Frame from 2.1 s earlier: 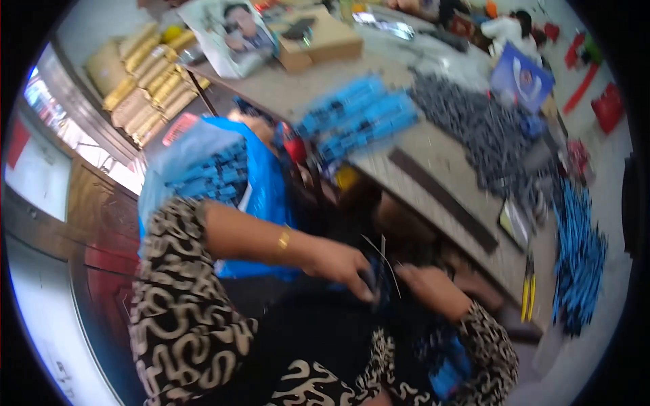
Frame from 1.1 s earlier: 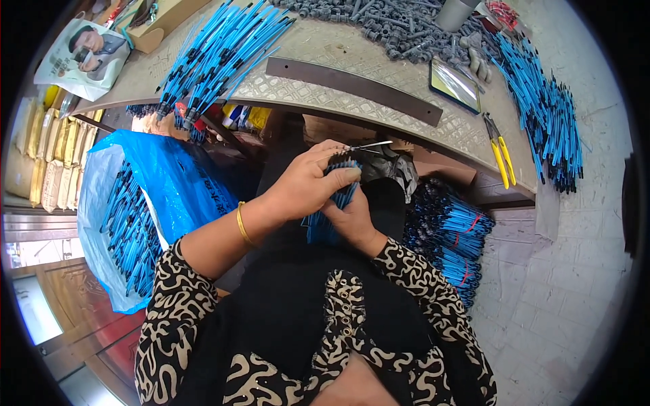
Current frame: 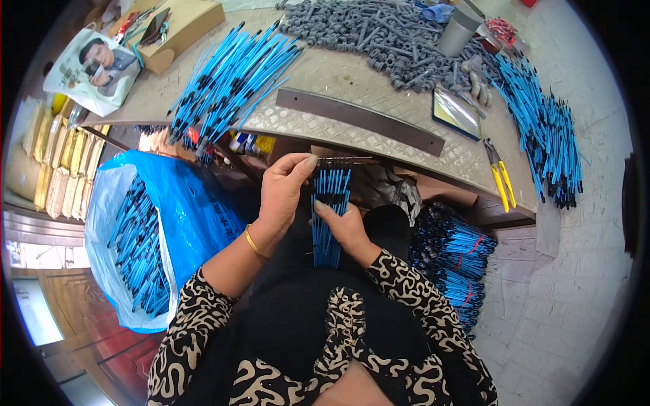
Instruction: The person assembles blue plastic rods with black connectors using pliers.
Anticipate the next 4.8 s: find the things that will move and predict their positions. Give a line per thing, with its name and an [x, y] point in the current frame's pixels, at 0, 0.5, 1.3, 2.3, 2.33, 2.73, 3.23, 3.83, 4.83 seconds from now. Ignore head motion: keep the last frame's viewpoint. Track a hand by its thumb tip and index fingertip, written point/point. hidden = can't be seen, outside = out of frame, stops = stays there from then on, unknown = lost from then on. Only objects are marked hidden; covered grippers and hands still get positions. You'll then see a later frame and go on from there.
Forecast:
gray plastic hub piece: hidden hidden [355, 76] [313, 155] [313, 155] [313, 154] [313, 158] [316, 165] [334, 163]
left hand: [311, 165]/[314, 157] [365, 64]/[357, 66] [355, 71]/[361, 65] [319, 165]/[318, 149] [319, 166]/[318, 149] [315, 170]/[321, 147] [313, 173]/[319, 148] [315, 185]/[322, 157] [335, 181]/[336, 156]
right hand: [318, 204]/[317, 208] [331, 203]/[326, 211] [329, 209]/[323, 212] [319, 206]/[316, 207] [319, 206]/[316, 207] [319, 206]/[315, 205] [320, 207]/[314, 207] [326, 204]/[311, 216] [336, 207]/[321, 213]

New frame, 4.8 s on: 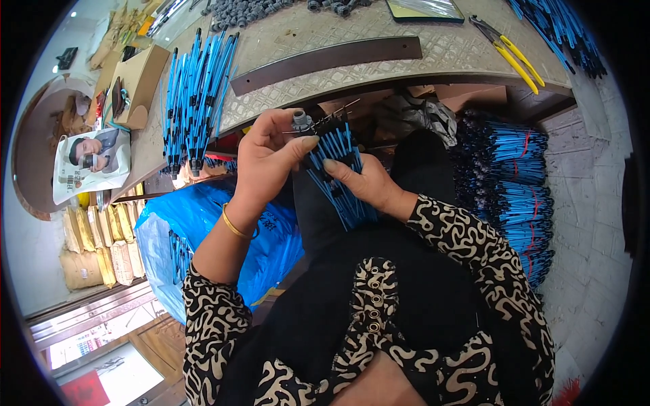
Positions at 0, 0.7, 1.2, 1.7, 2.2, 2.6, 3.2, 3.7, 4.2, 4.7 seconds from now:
bundle of blue rods with black connectors and wire: [340, 171] [337, 173] [334, 174] [337, 180] [335, 180] [336, 179] [339, 178] [338, 179] [354, 180] [349, 175]
gray plastic hub piece: [302, 123] [295, 125] [297, 130] [298, 139] [297, 136] [299, 132] [298, 131] [294, 139] [311, 129] [312, 130]
left hand: [311, 141]/[301, 116] [300, 136]/[297, 114] [302, 146]/[301, 120] [304, 160]/[303, 129] [295, 157]/[296, 135] [308, 149]/[306, 125] [304, 148]/[307, 126] [304, 156]/[307, 135] [316, 145]/[326, 124] [323, 146]/[327, 130]
right hand: [330, 164]/[328, 174] [327, 160]/[318, 172] [327, 164]/[318, 179] [331, 172]/[321, 192] [330, 171]/[321, 189] [327, 168]/[326, 185] [335, 159]/[326, 155] [330, 165]/[326, 165] [345, 163]/[329, 159] [343, 165]/[337, 163]

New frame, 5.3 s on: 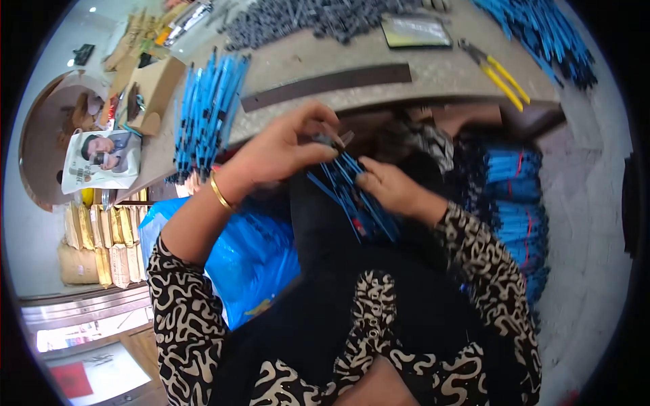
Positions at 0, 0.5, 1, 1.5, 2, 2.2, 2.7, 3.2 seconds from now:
bundle of blue rods with black connectors and wire: [353, 193] [367, 198] [368, 197] [368, 201] [363, 202] [364, 200] [353, 200] [349, 203]
gray plastic hub piece: [322, 140] [335, 146] [335, 147] [337, 142] [326, 146] [327, 145] [309, 150] [299, 157]
left hand: [332, 158]/[337, 131] [345, 154]/[348, 142] [351, 150]/[350, 148] [353, 149]/[348, 146] [341, 149]/[341, 148] [342, 150]/[342, 150] [321, 150]/[327, 150] [300, 156]/[320, 150]
right hand: [355, 178]/[351, 179] [361, 181]/[353, 182] [360, 179]/[359, 180] [365, 187]/[371, 169] [359, 192]/[372, 179] [360, 191]/[372, 177] [344, 185]/[349, 174] [344, 185]/[343, 179]

